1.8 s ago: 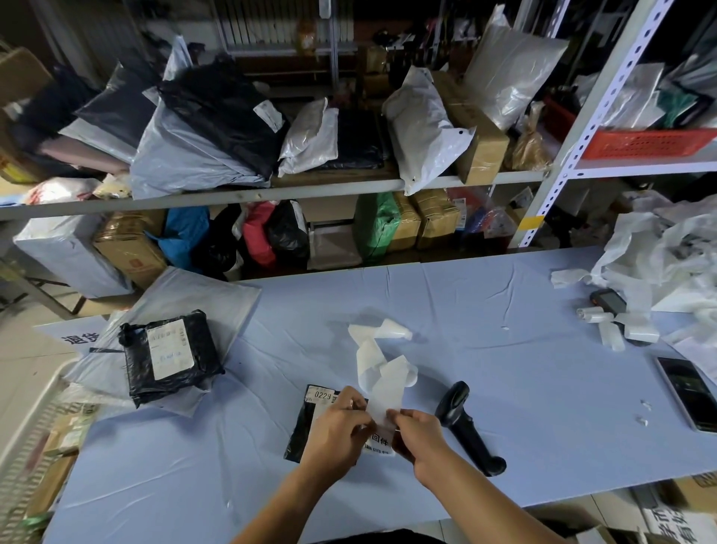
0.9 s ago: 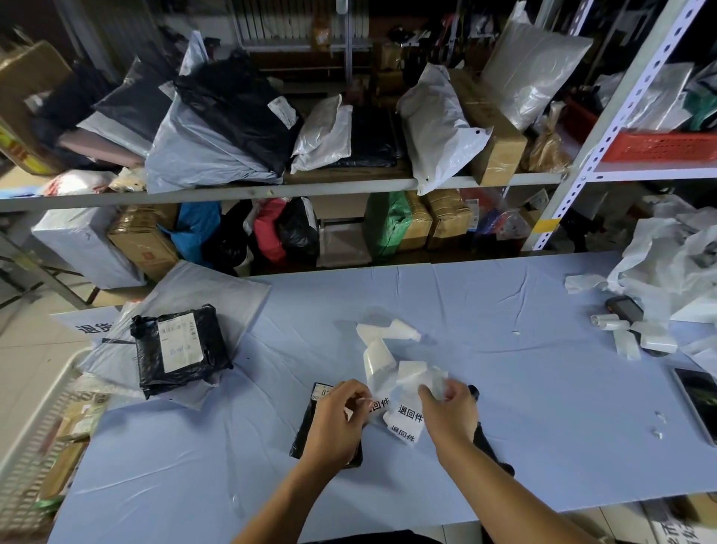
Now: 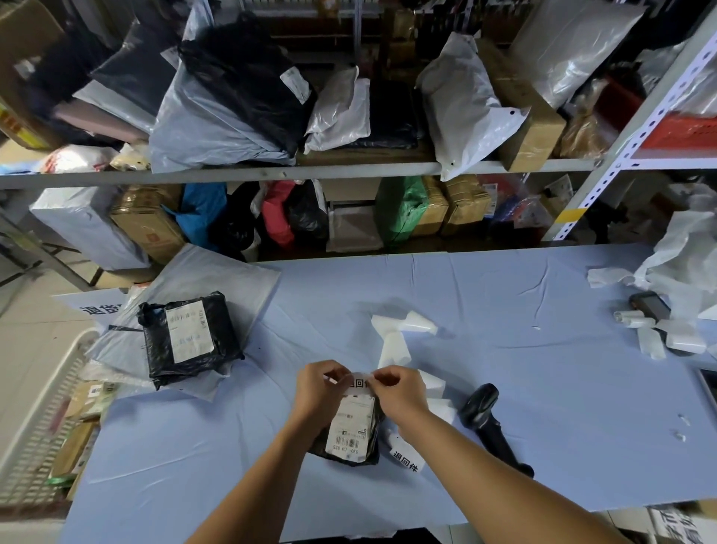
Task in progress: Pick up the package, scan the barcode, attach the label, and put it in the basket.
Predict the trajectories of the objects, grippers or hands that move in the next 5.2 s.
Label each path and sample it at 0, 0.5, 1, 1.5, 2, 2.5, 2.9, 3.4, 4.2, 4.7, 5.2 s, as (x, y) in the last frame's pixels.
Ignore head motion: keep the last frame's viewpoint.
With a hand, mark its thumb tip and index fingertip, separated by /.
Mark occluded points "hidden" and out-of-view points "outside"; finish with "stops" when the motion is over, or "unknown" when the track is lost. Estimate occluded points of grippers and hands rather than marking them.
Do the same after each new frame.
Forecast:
small black package: (350, 430) (344, 411) (344, 413) (334, 421) (136, 527) outside outside (44, 457) (90, 455) stops
white return sticker: (358, 382) (349, 407) (350, 411) (338, 407) (168, 482) outside outside (63, 450) (104, 450) stops
left hand: (348, 379)/(350, 384) (336, 401)/(338, 392) (326, 414)/(323, 407) (311, 430)/(317, 414) (136, 524)/(136, 500) outside outside (33, 471)/(41, 453) (8, 438)/(17, 418) outside outside/(15, 348)
right hand: (365, 375)/(368, 376) (369, 405)/(366, 406) (369, 411)/(375, 398) (358, 411)/(355, 396) (196, 476)/(189, 459) outside outside (75, 453)/(74, 441) (62, 429)/(72, 414) outside/(4, 334) (139, 370)/(140, 345)

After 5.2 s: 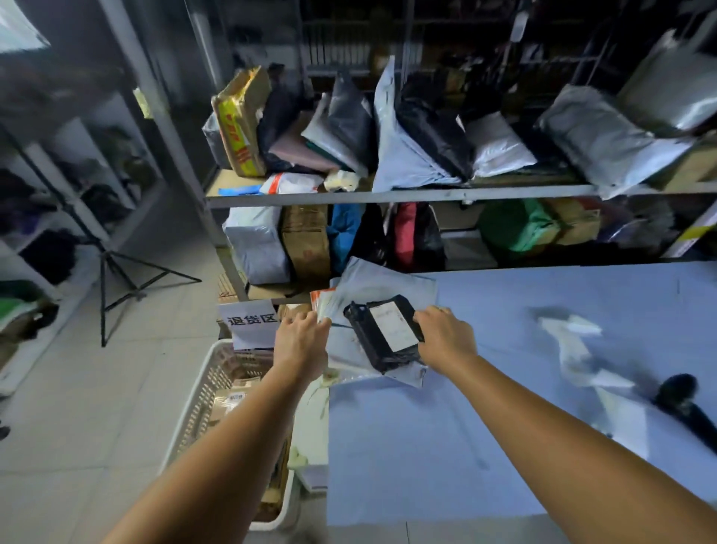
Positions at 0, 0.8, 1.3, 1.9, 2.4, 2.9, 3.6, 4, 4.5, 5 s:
larger black wrapped package: (387, 331) (396, 331) (504, 356) (562, 412) (573, 410) (576, 407) (582, 402) (588, 401) (595, 399) (625, 396)
black barcode scanner: (689, 408) (689, 408) (689, 408) (689, 408) (695, 405) (642, 393) (662, 396) (684, 394) (691, 392) (695, 401)
white label strip: (594, 376) (594, 376) (594, 376) (685, 361) outside stops
left hand: (317, 343)/(324, 323) (383, 333)/(370, 329) (486, 364)/(468, 355) (554, 425)/(511, 413) (559, 428)/(519, 404) (560, 426)/(525, 409) (560, 422)/(526, 409) (561, 421)/(527, 409) (559, 421)/(520, 410) (574, 410)/(551, 399)
right hand: (427, 342)/(419, 323) (412, 326)/(418, 329) (530, 357)/(530, 358) (649, 396)/(641, 390) (697, 419)/(703, 410) (626, 385)/(637, 402) (642, 384)/(648, 400) (664, 385)/(679, 406) (670, 385)/(679, 402) (687, 414)/(698, 409)

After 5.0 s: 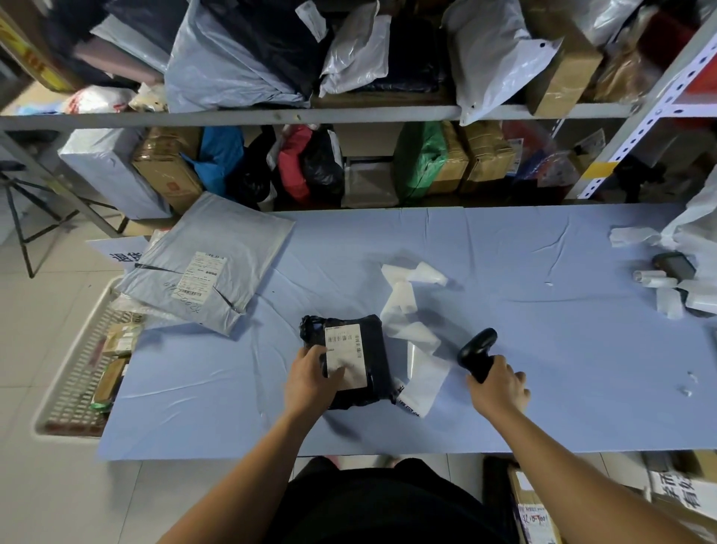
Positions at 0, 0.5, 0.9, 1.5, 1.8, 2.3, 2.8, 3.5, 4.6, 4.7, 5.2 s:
white label strip: (412, 333) (412, 333) (414, 331) (411, 318) (411, 318) (408, 317) (408, 321) (410, 330) stops
white return sticker: hidden hidden hidden hidden hidden hidden hidden (361, 348) (338, 354) stops
left hand: (341, 367)/(329, 354) (356, 371)/(354, 353) (413, 378)/(421, 367) (408, 376)/(411, 373) (405, 379)/(409, 372) (398, 393)/(416, 371) (397, 381)/(409, 374) (363, 341)/(366, 340) (322, 351)/(329, 347) (321, 352)/(329, 353) (315, 355)/(304, 347)
right hand: (472, 373)/(489, 368) (447, 389)/(458, 385) (419, 376)/(415, 374) (422, 363)/(416, 360) (419, 360)/(417, 359) (422, 360)/(420, 359) (429, 354)/(425, 353) (367, 334)/(377, 316) (346, 354)/(344, 351) (346, 352)/(343, 351) (353, 349)/(364, 337)

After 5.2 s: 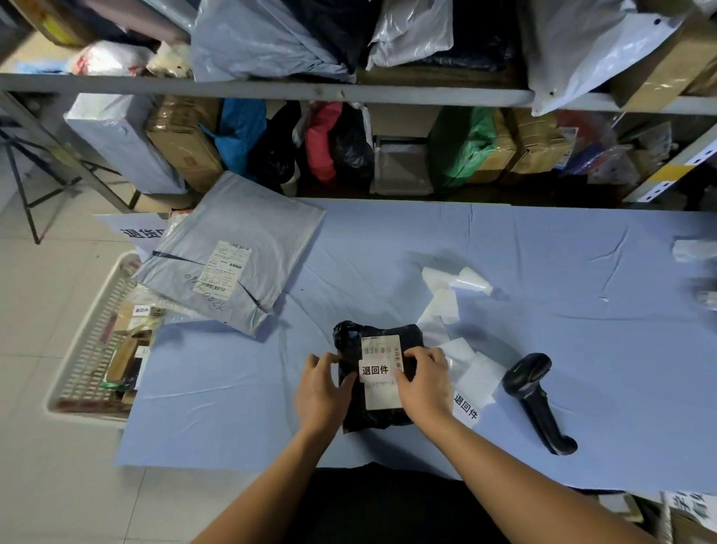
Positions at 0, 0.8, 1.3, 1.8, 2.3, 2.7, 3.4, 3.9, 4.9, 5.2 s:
larger black wrapped package: (380, 375) (326, 390) (83, 500) outside (59, 326) (132, 318) stops
white return sticker: (375, 370) (317, 383) (82, 484) outside (55, 326) (128, 317) stops
left hand: (354, 370)/(340, 360) (300, 412)/(283, 389) (35, 534)/(17, 501) outside (23, 346)/(21, 331) (105, 331)/(105, 317) (19, 312)/(35, 287) outside/(0, 288) (166, 269)/(161, 258) (172, 264)/(156, 257)
right hand: (394, 366)/(405, 352) (351, 389)/(366, 365) (99, 497)/(132, 455) outside/(12, 422) (64, 330)/(84, 313) (133, 323)/(150, 310) (68, 312)/(76, 295) (78, 339)/(90, 306) (247, 291)/(279, 278) (247, 290)/(274, 289)

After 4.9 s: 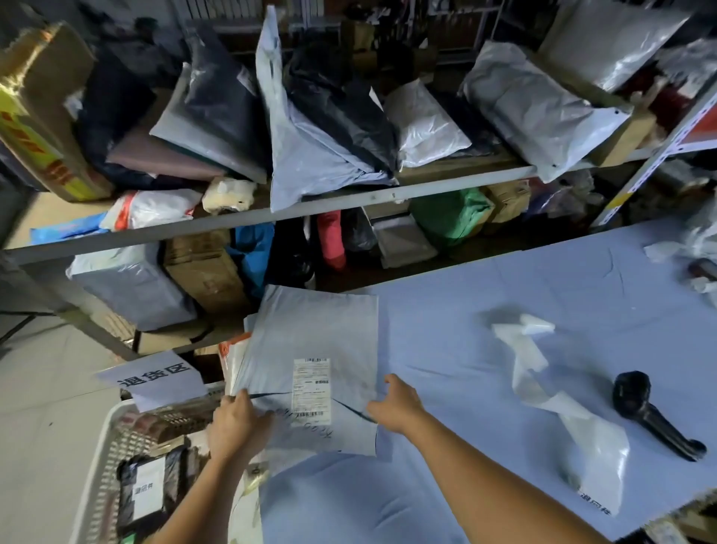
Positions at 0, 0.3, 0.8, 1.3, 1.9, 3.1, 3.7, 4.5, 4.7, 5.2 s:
gray poly mailer: (314, 368) (312, 369) (323, 373) (357, 375) (464, 403) (494, 442) (488, 442) stops
black barcode scanner: (651, 415) (651, 415) (651, 415) (651, 415) (651, 415) (673, 409) (668, 421) outside outside outside
left hand: (269, 410)/(251, 399) (268, 401)/(243, 399) (283, 420)/(273, 408) (302, 420)/(299, 398) (452, 487)/(440, 460) outside/(519, 508) (509, 519)/(468, 509) (493, 535)/(477, 529) (494, 532)/(477, 528) (504, 524)/(474, 506)
right hand: (370, 404)/(385, 378) (363, 402)/(377, 391) (375, 396)/(387, 387) (414, 384)/(416, 379) (558, 425)/(554, 418) (663, 431)/(666, 399) (634, 417)/(636, 427) (664, 498)/(666, 512) (669, 506)/(674, 519) (660, 435)/(664, 423)

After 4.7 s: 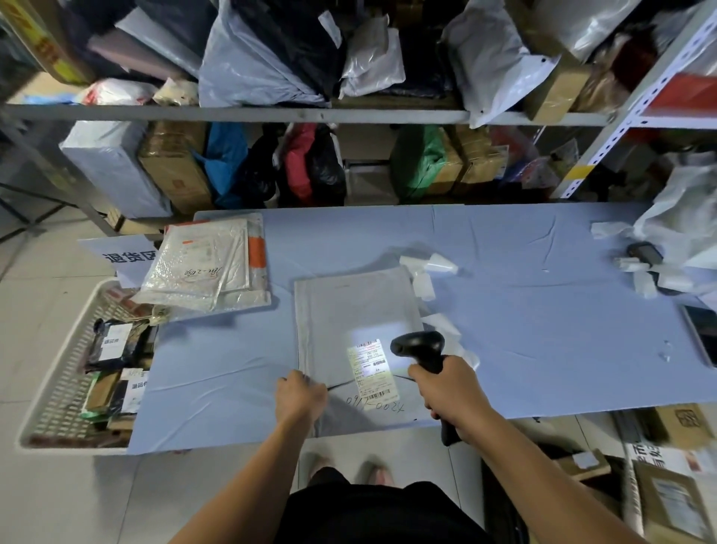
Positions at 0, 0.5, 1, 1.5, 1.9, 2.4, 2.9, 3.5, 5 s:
black barcode scanner: (429, 365) (497, 337) (506, 336) (515, 307) stops
white label strip: (437, 316) (437, 316) (437, 316) (437, 316) (437, 316) (436, 306) (434, 302) (434, 293) (433, 292)
left hand: (314, 388)/(308, 387) (322, 383)/(311, 371) (337, 386)/(323, 359) (348, 373)/(336, 352) (362, 361)/(358, 342) (455, 357)/(443, 339) (440, 308)/(435, 317) (451, 322)/(456, 312) (440, 304)/(441, 312)
right hand: (415, 368)/(419, 381) (477, 349)/(490, 344) (482, 353)/(496, 345) (457, 354)/(461, 337) (467, 366)/(468, 352) (453, 298)/(456, 285) (456, 338)/(465, 310) (455, 310)/(463, 300) (451, 310)/(466, 296)

